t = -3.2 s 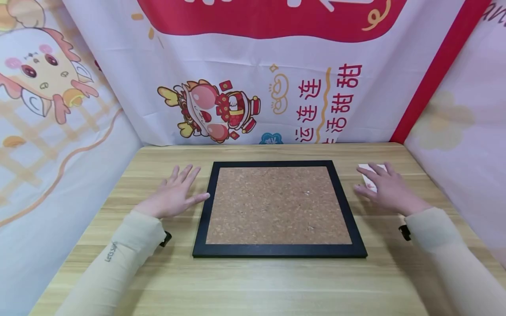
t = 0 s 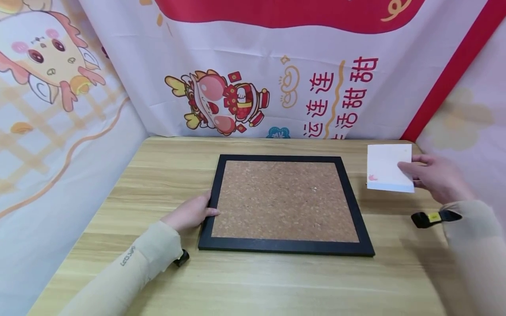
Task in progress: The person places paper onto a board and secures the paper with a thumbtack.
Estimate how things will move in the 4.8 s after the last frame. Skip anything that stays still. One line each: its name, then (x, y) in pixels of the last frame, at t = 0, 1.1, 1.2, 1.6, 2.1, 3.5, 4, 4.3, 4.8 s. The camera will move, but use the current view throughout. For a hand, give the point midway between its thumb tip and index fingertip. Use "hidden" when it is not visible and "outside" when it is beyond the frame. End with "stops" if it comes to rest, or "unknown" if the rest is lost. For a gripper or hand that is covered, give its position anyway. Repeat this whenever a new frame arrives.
white note paper with blue stripe: (390, 168) (300, 197) (295, 200) (283, 205) (275, 203) (280, 212) (281, 214) stops
right hand: (391, 165) (305, 189) (300, 191) (289, 197) (282, 199) (284, 192) (284, 195) stops

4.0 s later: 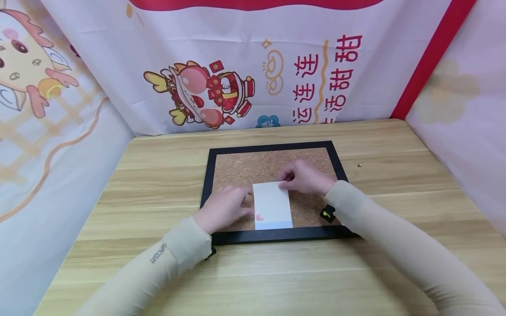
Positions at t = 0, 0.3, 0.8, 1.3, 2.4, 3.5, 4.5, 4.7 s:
small metal thumbtack: (360, 165) (360, 165) (360, 165) (360, 165) (356, 165) (333, 164) (271, 204) (266, 210)
right hand: (275, 186) (275, 188) (274, 187) (286, 171) (352, 165) (330, 167) (274, 210) (269, 215)

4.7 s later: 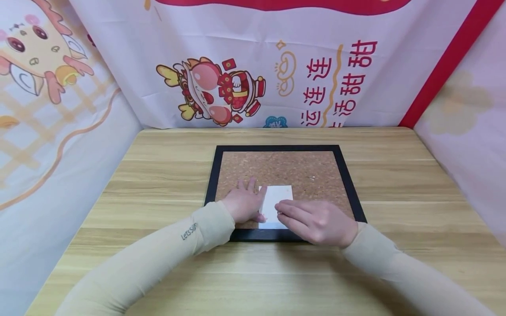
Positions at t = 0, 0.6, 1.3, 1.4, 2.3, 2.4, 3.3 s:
small metal thumbtack: (277, 209) (275, 209) (277, 189) (277, 190) (273, 193) (273, 194) hidden
right hand: (278, 214) (275, 210) (276, 189) (276, 191) (271, 192) (270, 193) unknown

